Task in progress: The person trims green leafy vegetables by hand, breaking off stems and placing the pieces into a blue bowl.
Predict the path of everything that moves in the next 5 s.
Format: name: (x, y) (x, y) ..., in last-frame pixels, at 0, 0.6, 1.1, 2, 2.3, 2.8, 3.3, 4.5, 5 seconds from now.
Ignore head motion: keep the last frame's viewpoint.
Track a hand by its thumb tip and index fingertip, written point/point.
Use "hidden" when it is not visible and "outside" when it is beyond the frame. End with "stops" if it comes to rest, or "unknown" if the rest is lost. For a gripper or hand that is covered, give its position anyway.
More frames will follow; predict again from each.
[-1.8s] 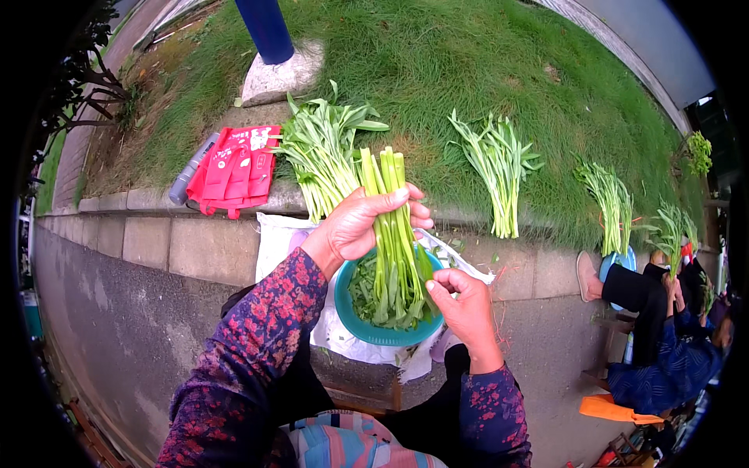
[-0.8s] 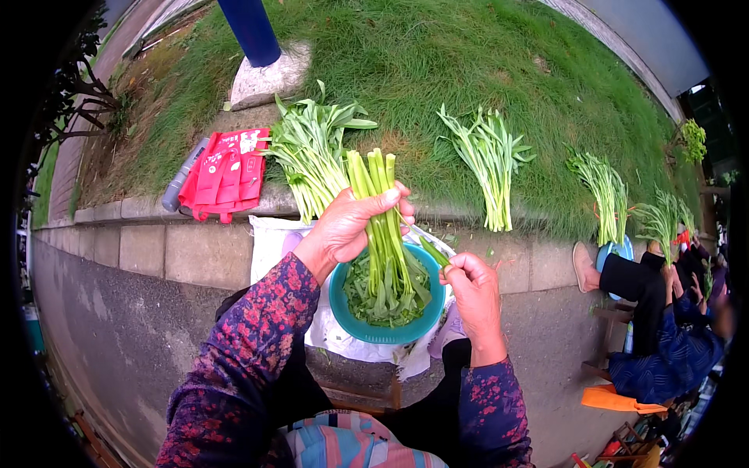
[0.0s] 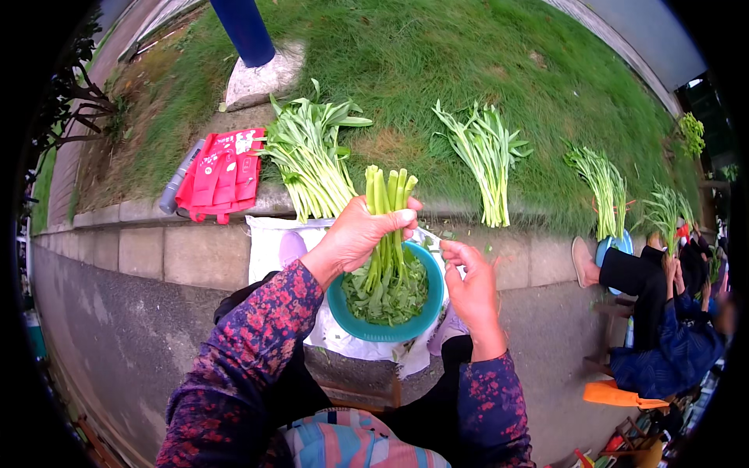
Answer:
bunch of green leafy stalks: (385, 240) (372, 250) (361, 255) (383, 258) (388, 256) (392, 264) (386, 254) (391, 259) (401, 255)
left hand: (411, 212)/(415, 206) (424, 262)/(431, 248) (407, 270)/(404, 259) (426, 255)/(428, 242) (424, 247)/(430, 235) (416, 238)/(430, 229) (401, 217)/(414, 208) (427, 230)/(425, 212) (446, 262)/(459, 208)
right hand: (445, 261)/(446, 251) (462, 252)/(462, 242) (446, 265)/(448, 258) (475, 257)/(482, 257) (466, 261)/(470, 261) (451, 258)/(452, 258) (421, 278)/(420, 271) (448, 261)/(466, 227) (468, 226)/(447, 215)

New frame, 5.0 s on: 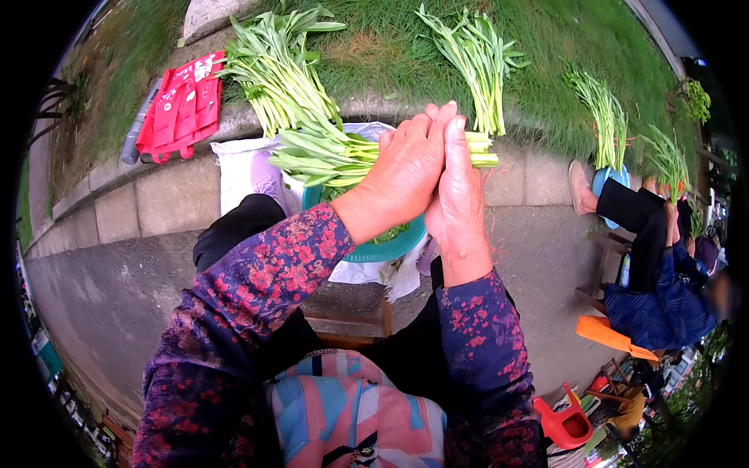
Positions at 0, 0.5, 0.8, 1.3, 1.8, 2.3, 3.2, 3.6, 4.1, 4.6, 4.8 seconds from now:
bunch of green leafy stalks: (380, 157) (451, 168) (451, 170) (447, 174) (443, 177) (439, 177) (459, 176) (444, 194) (438, 195) (442, 186) (443, 185)
left hand: (436, 165)/(451, 99) (387, 107)/(385, 107) (391, 116)/(386, 116) (451, 173)/(452, 163) (446, 165)/(443, 161) (447, 148)/(446, 147) (392, 131)/(381, 138) (408, 203)/(416, 159) (394, 179)/(411, 161) (432, 193)/(428, 185) (435, 189)/(433, 184)
right hand: (463, 119)/(436, 109) (564, 148)/(534, 123) (563, 150)/(537, 129) (533, 136)/(493, 120) (527, 132)/(486, 119) (529, 133)/(489, 123) (568, 143)/(534, 134) (564, 143)/(527, 134) (542, 139)/(519, 140) (517, 130)/(490, 134) (510, 125)/(485, 130)

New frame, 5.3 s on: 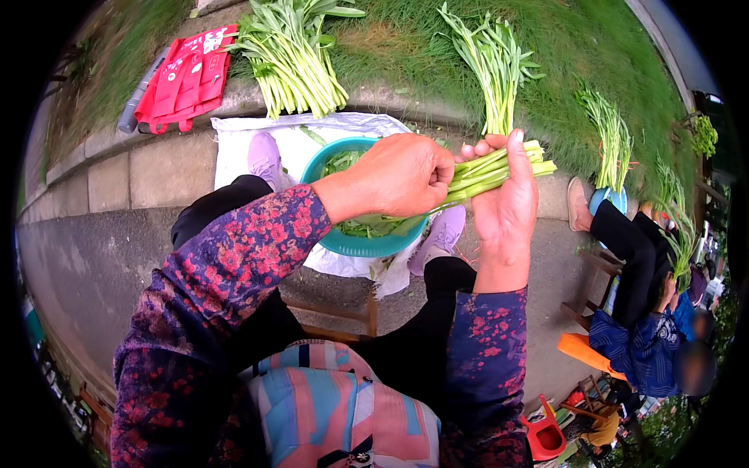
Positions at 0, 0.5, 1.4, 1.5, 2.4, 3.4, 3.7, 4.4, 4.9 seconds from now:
bunch of green leafy stalks: (442, 190) (464, 180) (468, 184) (459, 195) (446, 184) (454, 175) (452, 173) (463, 176) (463, 178)
left hand: (434, 186)/(430, 184) (408, 123)/(404, 128) (446, 177)/(445, 170) (458, 181)/(459, 173) (470, 174)/(464, 170) (423, 184)/(417, 179) (440, 136)/(436, 136) (438, 150)/(442, 143) (440, 146)/(436, 141)
right hand: (523, 135)/(495, 138) (586, 172)/(561, 160) (583, 163)/(552, 151) (568, 152)/(529, 144) (522, 136)/(477, 136) (471, 151)/(466, 144) (454, 158)/(453, 150) (441, 175)/(448, 159) (444, 170)/(450, 160)

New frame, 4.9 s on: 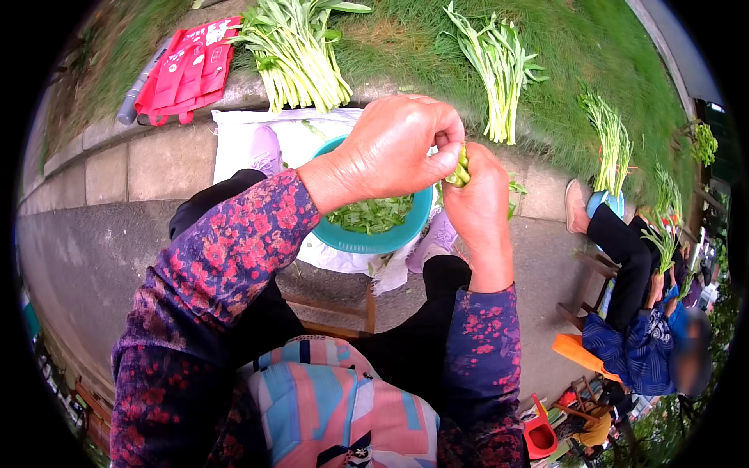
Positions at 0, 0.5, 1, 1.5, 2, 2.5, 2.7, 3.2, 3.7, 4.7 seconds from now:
bunch of green leafy stalks: (468, 178) (466, 168) (459, 191) (445, 194) (444, 194) (444, 198) (439, 195) (448, 189) (462, 188) (451, 193)
left hand: (448, 146)/(445, 141) (447, 139)/(444, 134) (441, 128)/(456, 129) (470, 175)/(477, 159) (456, 179)/(459, 170) (450, 176)/(450, 170) (454, 177)/(450, 176) (455, 148)/(451, 148) (414, 216)/(424, 207) (448, 163)/(446, 166)
right hand: (449, 169)/(456, 160) (445, 167)/(452, 150) (542, 139)/(510, 137) (533, 134)/(481, 133) (501, 131)/(453, 135) (486, 130)/(441, 132) (492, 130)/(444, 125) (550, 144)/(490, 119) (582, 161)/(526, 127) (519, 144)/(493, 125)

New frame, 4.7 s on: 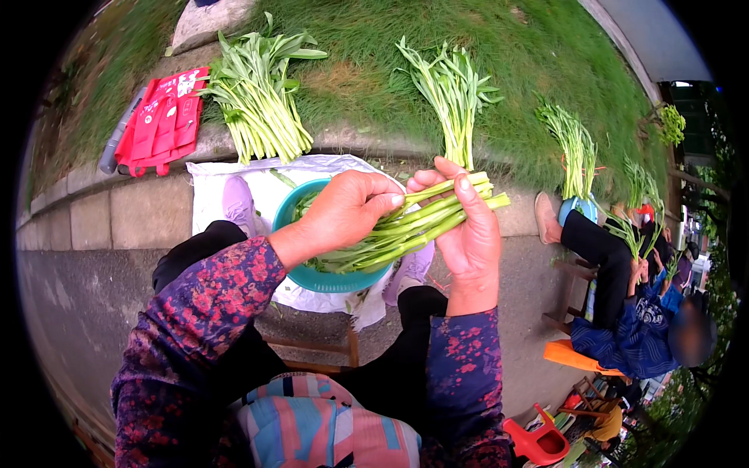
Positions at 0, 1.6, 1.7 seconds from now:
bunch of green leafy stalks: (404, 230) (452, 200) (451, 201)
right hand: (463, 176)/(439, 161) (410, 200)/(412, 173) (410, 200)/(412, 173)

